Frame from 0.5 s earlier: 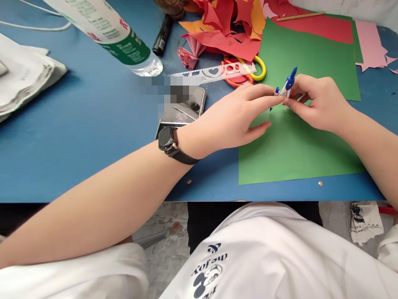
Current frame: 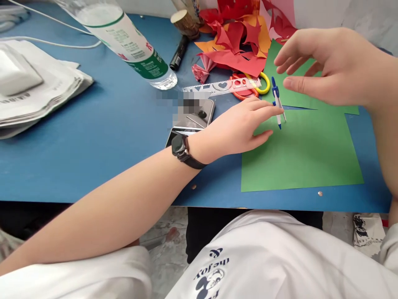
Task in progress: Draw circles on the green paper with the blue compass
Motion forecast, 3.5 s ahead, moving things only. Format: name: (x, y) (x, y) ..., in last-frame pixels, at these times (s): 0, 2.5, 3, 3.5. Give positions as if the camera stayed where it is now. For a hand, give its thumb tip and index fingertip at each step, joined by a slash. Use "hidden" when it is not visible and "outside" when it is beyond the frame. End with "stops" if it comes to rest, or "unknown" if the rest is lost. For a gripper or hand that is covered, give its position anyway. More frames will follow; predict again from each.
blue and white drawing compass: (278, 103) (284, 110) (281, 110) (296, 107)
right hand: (287, 87)/(271, 71) (290, 85)/(302, 85) (283, 99)/(300, 97) (306, 92)/(305, 96)

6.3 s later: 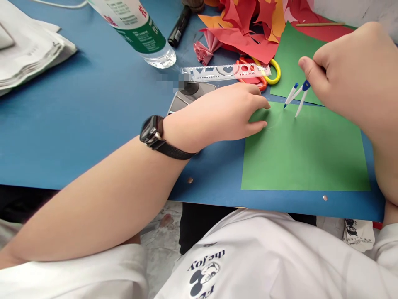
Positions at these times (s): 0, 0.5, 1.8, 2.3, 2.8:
blue and white drawing compass: (299, 96) (296, 120) hidden (310, 99) hidden
right hand: (309, 61)/(316, 78) (311, 115)/(338, 124) unknown

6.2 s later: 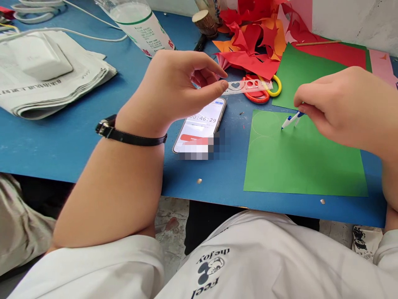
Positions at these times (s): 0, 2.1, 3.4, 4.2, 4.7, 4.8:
blue and white drawing compass: (294, 119) (292, 110) (296, 123) (304, 112) (304, 108) (313, 109)
left hand: (224, 88)/(226, 83) (219, 82)/(222, 80) (219, 82)/(221, 78) (222, 84)/(223, 81) (237, 95)/(237, 92) (242, 97)/(240, 95)
right hand: (309, 104)/(303, 114) (309, 97)/(289, 109) (298, 108)/(303, 114) (305, 96)/(319, 101) (306, 102)/(313, 101) (312, 104)/(320, 104)

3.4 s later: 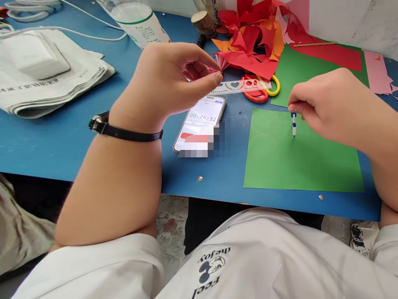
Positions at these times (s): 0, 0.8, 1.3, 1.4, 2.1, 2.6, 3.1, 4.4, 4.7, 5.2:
blue and white drawing compass: (294, 121) (302, 111) (301, 106) (310, 107) (299, 134) (297, 132) (297, 133) (296, 142) (295, 153) (288, 136)
left hand: (219, 81)/(220, 77) (222, 83)/(222, 81) (236, 93)/(236, 91) (241, 96)/(239, 94) (278, 150)/(276, 153) (276, 147)/(275, 152) (276, 146)/(274, 151) (277, 149)/(277, 155) (274, 140)/(276, 144) (268, 129)/(270, 132)
right hand: (296, 107)/(301, 112) (302, 95)/(316, 99) (303, 100)/(310, 100) (309, 103)/(317, 102) (308, 128)/(303, 126) (305, 128)/(298, 123) (305, 128)/(297, 123) (310, 136)/(296, 132) (302, 139)/(290, 146) (292, 113)/(292, 123)

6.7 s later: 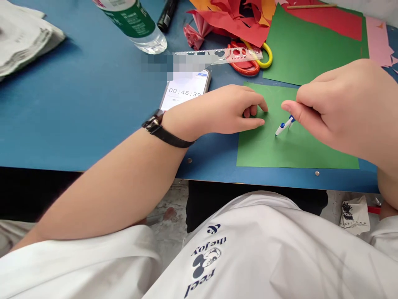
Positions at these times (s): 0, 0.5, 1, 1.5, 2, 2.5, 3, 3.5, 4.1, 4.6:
blue and white drawing compass: (286, 125) (296, 134) (292, 123) (287, 112) (296, 133) (286, 108) (308, 113) (301, 113) (290, 114) (293, 135)
left hand: (260, 122)/(264, 120) (259, 121)/(265, 117) (260, 121)/(263, 117) (259, 120)/(265, 112) (260, 121)/(264, 112) (260, 120)/(266, 110) (263, 122)/(263, 112) (262, 121)/(257, 116) (262, 120)/(267, 112) (261, 122)/(266, 113)
right hand: (292, 105)/(330, 116) (302, 128)/(346, 127) unknown

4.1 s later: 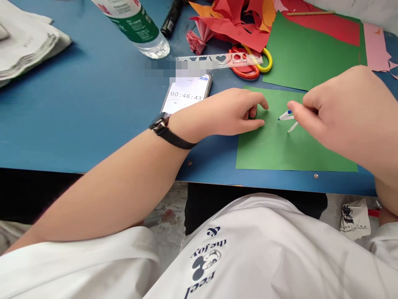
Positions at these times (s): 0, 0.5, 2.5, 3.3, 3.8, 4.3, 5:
blue and white drawing compass: (289, 118) (292, 138) (289, 133) (288, 110) (297, 126) (281, 124) (306, 128)
left hand: (261, 123)/(266, 115) (260, 125)/(265, 116) (261, 122)/(268, 104) (259, 122)/(267, 104) (260, 123)/(265, 106) (261, 125)/(262, 116) (260, 123)/(265, 109)
right hand: (297, 107)/(316, 124) (303, 136)/(332, 142) (291, 121)/(280, 136) (291, 97)/(295, 99) (301, 122)/(334, 122) (256, 101)/(297, 116) (305, 120)/(338, 124)

